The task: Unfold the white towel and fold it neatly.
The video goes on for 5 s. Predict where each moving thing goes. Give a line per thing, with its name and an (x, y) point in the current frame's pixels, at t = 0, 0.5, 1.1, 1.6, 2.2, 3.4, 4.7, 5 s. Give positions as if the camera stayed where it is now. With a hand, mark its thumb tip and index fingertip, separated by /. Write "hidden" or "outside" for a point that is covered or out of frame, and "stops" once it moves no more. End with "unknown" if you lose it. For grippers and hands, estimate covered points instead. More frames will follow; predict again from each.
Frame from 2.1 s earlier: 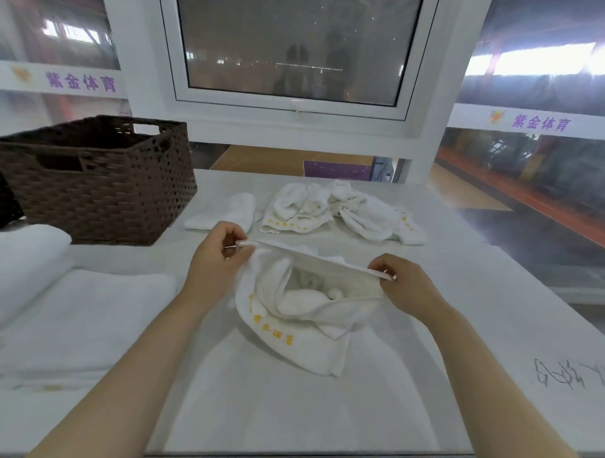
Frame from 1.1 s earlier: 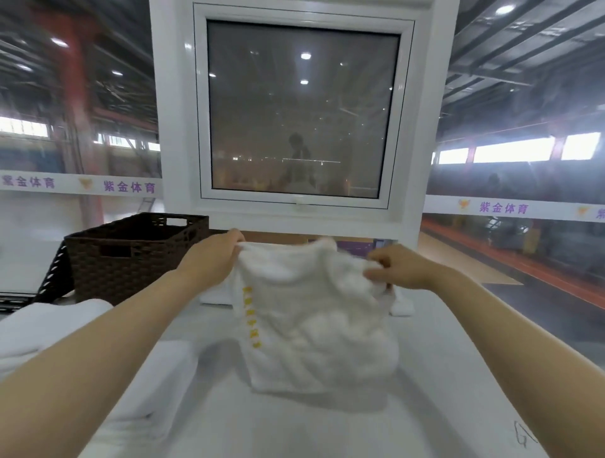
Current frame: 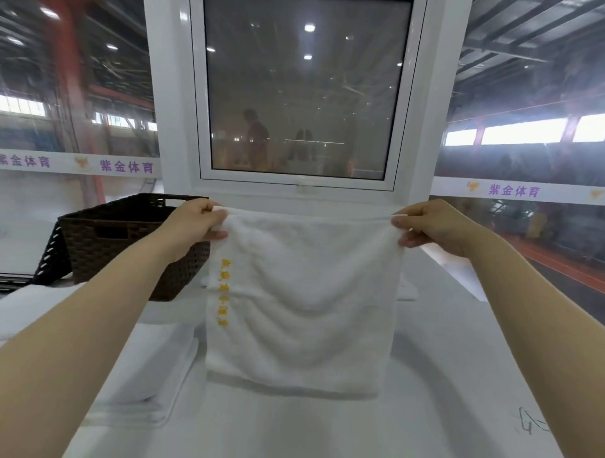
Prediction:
white towel with yellow lettering: (302, 300) (313, 273) (310, 400) (311, 382) (308, 384) (307, 385) (310, 385) (308, 377)
left hand: (226, 209)/(228, 213) (234, 246)/(234, 249) (226, 350)/(227, 357) (234, 333)/(230, 338) (231, 337)/(221, 333) (286, 365)/(275, 341) outside/(398, 437) (385, 379)/(382, 374)
right hand: (393, 221)/(389, 222) (400, 258)/(396, 255) (396, 358)/(393, 364) (380, 342)/(374, 346) (382, 344)/(384, 341) (326, 373)/(332, 349) (389, 360)/(401, 365) (381, 330)/(390, 330)

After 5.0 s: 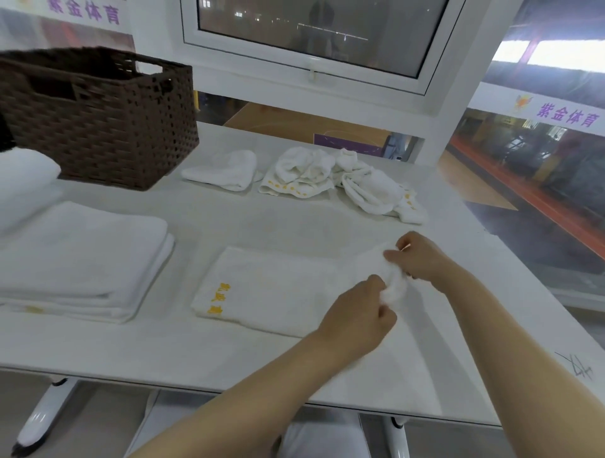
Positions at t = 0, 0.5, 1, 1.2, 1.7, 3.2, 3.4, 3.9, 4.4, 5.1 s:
white towel with yellow lettering: (295, 291) (279, 274) (235, 287) (240, 285) (259, 289) (261, 283) stops
left hand: (384, 305)/(381, 300) (254, 265)/(260, 252) (192, 291)/(189, 292) (194, 292)/(187, 295) (241, 260)/(248, 244) (227, 307)/(244, 275) (222, 308)/(243, 273) (234, 292)/(218, 255) (222, 316)/(199, 271) (200, 313)/(205, 282)
right hand: (386, 252)/(396, 253) (259, 202)/(265, 196) (218, 240)/(222, 227) (204, 236)/(210, 227) (274, 264)/(274, 244) (286, 303)/(286, 277) (285, 302)/(287, 272) (278, 287)/(307, 265) (285, 285)/(306, 266) (288, 286)/(308, 266)

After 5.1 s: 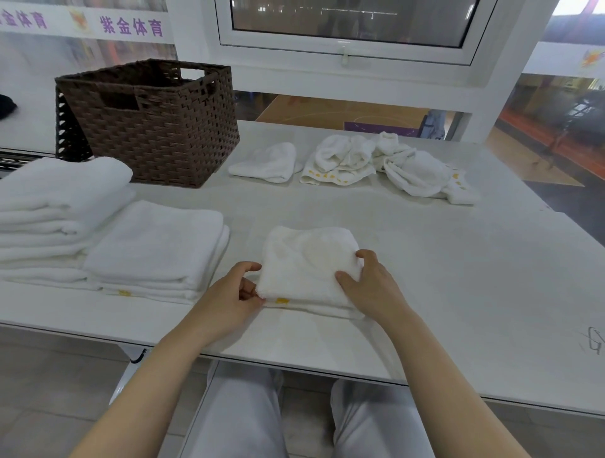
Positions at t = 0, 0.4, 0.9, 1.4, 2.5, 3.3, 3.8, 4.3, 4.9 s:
white towel with yellow lettering: (310, 269) (311, 265) (288, 235) (149, 191) (173, 234) (151, 231) stops
folded white towel: (268, 163) (268, 163) (268, 163) (268, 163) (268, 163) (268, 163) (268, 163) (268, 161) (296, 192)
left hand: (261, 296)/(263, 268) (294, 274)/(270, 247) (276, 257)/(251, 225) (120, 209)/(105, 165) (166, 224)/(165, 203) (296, 242)/(294, 227) (296, 230)/(295, 216) (287, 226)/(286, 215) (300, 228)/(281, 194)
right hand: (340, 270)/(358, 251) (334, 268)/(355, 249) (316, 230)/(330, 202) (179, 194)/(198, 170) (182, 234)/(191, 211) (320, 245)/(324, 231) (309, 206)/(316, 198) (290, 181)/(282, 172) (312, 226)/(314, 208)

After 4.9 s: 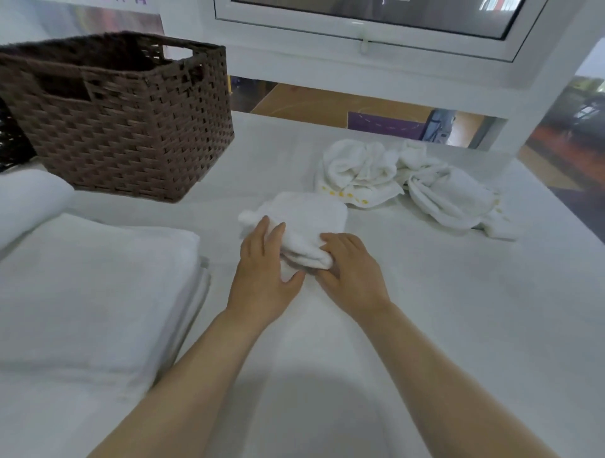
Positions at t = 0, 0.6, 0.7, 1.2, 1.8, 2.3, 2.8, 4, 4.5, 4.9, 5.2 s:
folded white towel: (301, 225) (359, 317) (357, 321) (347, 331) (351, 309) (377, 316) (370, 320) (386, 376) (394, 392) (385, 381) (389, 389)
left hand: (304, 272)/(281, 225) (314, 331)/(329, 318) (317, 339)/(318, 337) (291, 329)/(288, 286) (306, 340)/(282, 304) (302, 345)/(299, 320) (308, 341)/(307, 319) (318, 317)/(334, 310) (348, 377)/(345, 359) (343, 317)/(341, 291) (344, 344)/(359, 329)
right hand: (320, 268)/(323, 244) (390, 376)/(386, 353) (397, 383)/(397, 362) (389, 374)/(396, 375) (318, 321)/(314, 305) (427, 273)/(432, 241) (329, 355)/(330, 318) (409, 329)/(400, 294) (443, 379)/(428, 372) (403, 358)/(405, 352) (412, 363)/(402, 345)

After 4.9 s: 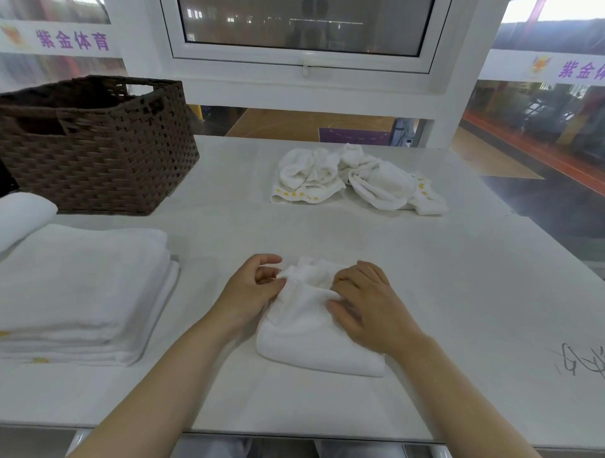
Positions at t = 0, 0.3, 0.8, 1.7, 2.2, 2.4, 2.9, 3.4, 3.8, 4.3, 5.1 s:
folded white towel: (317, 318) (316, 320) (318, 320) (333, 307) (349, 318) (348, 318) (345, 312) (339, 329) (286, 362) (240, 412) (115, 154)
left hand: (285, 278)/(282, 259) (284, 295)/(292, 281) (304, 280)/(288, 246) (317, 248)/(326, 229) (336, 267)/(336, 246) (331, 270)/(336, 252) (314, 266)/(318, 246) (359, 301)/(365, 268) (295, 322)/(324, 264) (250, 361)/(249, 343) (53, 159)/(82, 132)
right hand: (332, 302)/(335, 299) (339, 305)/(331, 293) (323, 273)/(322, 270) (369, 291)/(383, 281) (403, 303)/(406, 291) (397, 302)/(397, 297) (387, 290)/(398, 277) (356, 338)/(396, 353) (333, 341)/(341, 339) (283, 338)/(260, 340) (155, 153)/(118, 136)

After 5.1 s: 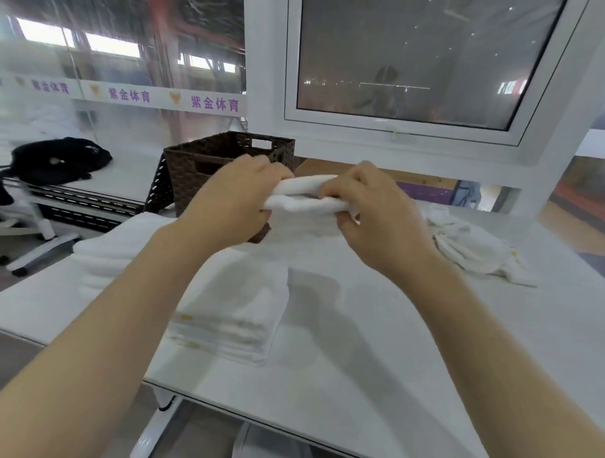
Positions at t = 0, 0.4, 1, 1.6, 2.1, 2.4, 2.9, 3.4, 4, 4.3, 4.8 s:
folded white towel: (304, 203) (231, 259) (229, 270) (236, 283) (240, 287) (244, 283) (235, 284) stops
left hand: (265, 202)/(287, 186) (180, 288)/(198, 272) (189, 318)/(205, 289) (240, 263)/(239, 245) (253, 270)/(247, 252) (254, 268)/(244, 250) (316, 281)/(315, 264) (381, 314)/(372, 298) (373, 292)/(371, 277) (373, 292)/(371, 278) (370, 293)/(369, 260)
right hand: (342, 207)/(324, 194) (252, 308)/(237, 296) (269, 313)/(241, 290) (254, 276)/(259, 257) (261, 280)/(268, 262) (283, 297)/(287, 277) (361, 334)/(359, 315) (409, 307)/(411, 292) (413, 258)/(412, 239) (412, 245)/(409, 249) (385, 278)/(379, 278)

